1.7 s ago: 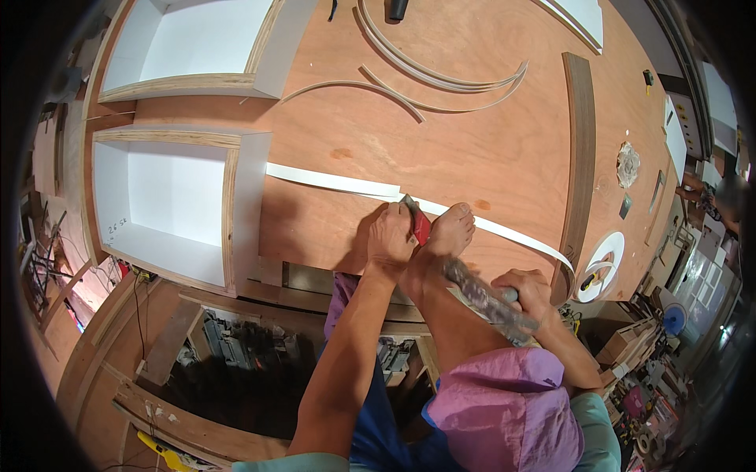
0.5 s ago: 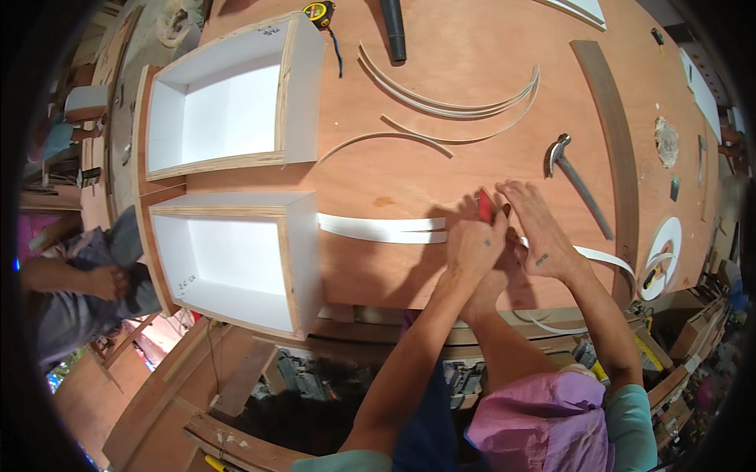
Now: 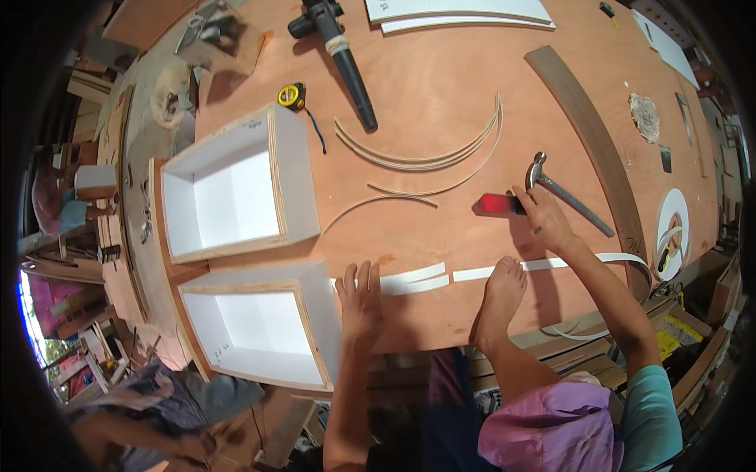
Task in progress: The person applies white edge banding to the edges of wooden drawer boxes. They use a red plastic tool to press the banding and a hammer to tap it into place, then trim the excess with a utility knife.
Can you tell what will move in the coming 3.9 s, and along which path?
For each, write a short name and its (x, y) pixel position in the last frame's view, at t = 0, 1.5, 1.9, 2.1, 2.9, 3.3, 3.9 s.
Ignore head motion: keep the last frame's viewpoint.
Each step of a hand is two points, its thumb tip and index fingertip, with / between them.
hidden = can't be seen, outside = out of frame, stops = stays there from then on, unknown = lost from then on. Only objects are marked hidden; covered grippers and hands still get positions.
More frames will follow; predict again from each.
long white edge banding strip: (555, 263) (550, 266) (520, 249) (506, 271) (514, 271) stops
short white edge banding strip: (392, 280) (371, 247) (422, 263) (409, 278) (403, 294) (399, 296) (402, 290)
short white edge banding strip: (396, 290) (376, 214) stops
left hand: (376, 295)/(379, 268) (376, 264)/(384, 253) (403, 282)/(404, 270) (395, 294)/(396, 280) (388, 304)/(387, 282) (386, 300)/(386, 281) (389, 308)/(378, 277)
right hand: (531, 217)/(516, 189) (570, 274)/(570, 263) (496, 258)/(494, 245) (466, 271)/(466, 267) (463, 270)/(464, 264) (460, 273)/(458, 265) (455, 282)/(453, 278)

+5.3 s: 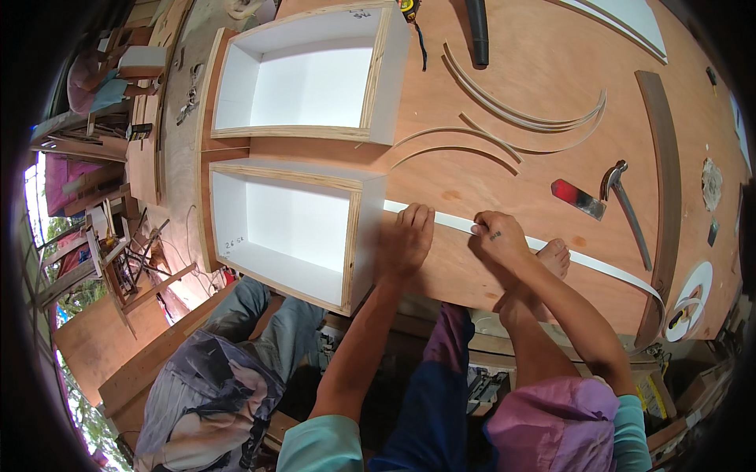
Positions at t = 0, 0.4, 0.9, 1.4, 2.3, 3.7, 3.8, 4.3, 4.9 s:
left hand: (423, 229)/(428, 210) (421, 225)/(424, 208) (414, 225)/(421, 211) (418, 221)/(419, 212) (445, 240)/(450, 225) (423, 237)/(414, 211) (422, 237)/(414, 212) (425, 237)/(415, 212) (431, 238)/(425, 214)
right hand: (477, 228)/(478, 225) (499, 237)/(495, 228) (471, 263)/(472, 251) (480, 242)/(483, 237) (464, 239)/(467, 235) (465, 240)/(467, 233) (466, 239)/(466, 227) (479, 237)/(478, 221) (522, 249)/(521, 236)

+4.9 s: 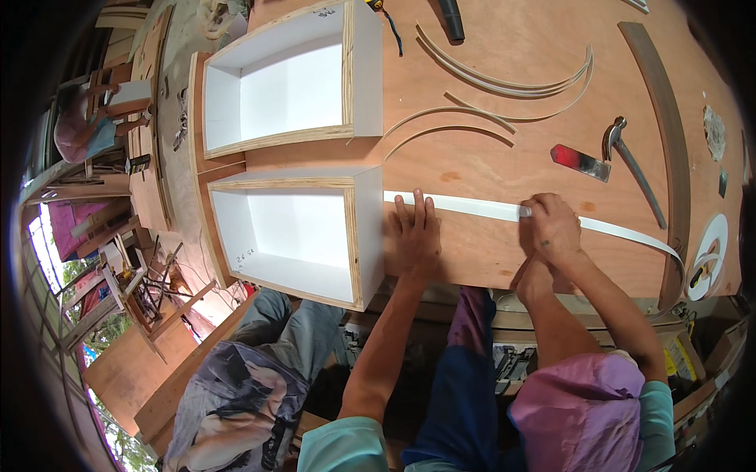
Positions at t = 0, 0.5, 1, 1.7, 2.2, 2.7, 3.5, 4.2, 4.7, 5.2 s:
long white edge banding strip: (555, 217) (542, 214) (542, 214) (542, 214) (542, 214) (587, 221) (547, 214) (559, 219) (548, 215) (548, 215)
left hand: (438, 222)/(428, 199) (390, 232)/(359, 213) (358, 224)/(340, 209) (362, 226)/(340, 212) (453, 224)/(440, 199) (458, 222)/(448, 199) (452, 222)/(440, 197) (450, 223)/(436, 197) (434, 224)/(428, 199) (444, 224)/(432, 198)
right hand: (530, 222)/(528, 208) (491, 235)/(483, 211) (491, 237)/(483, 211) (491, 237)/(483, 212) (496, 236)/(485, 210) (611, 223)/(611, 218) (557, 216)/(550, 204) (519, 216)/(512, 202) (502, 246)/(497, 226) (495, 221)/(496, 213)

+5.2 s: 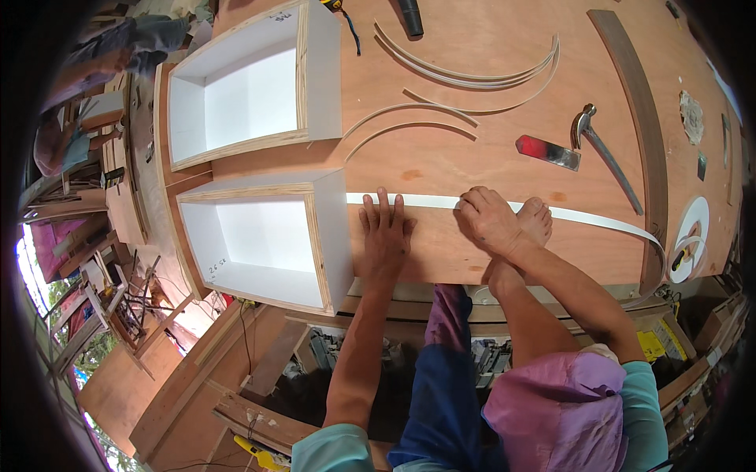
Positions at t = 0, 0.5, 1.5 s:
right hand: (463, 216)/(463, 208) (463, 216)/(460, 206) (458, 244)/(452, 218)

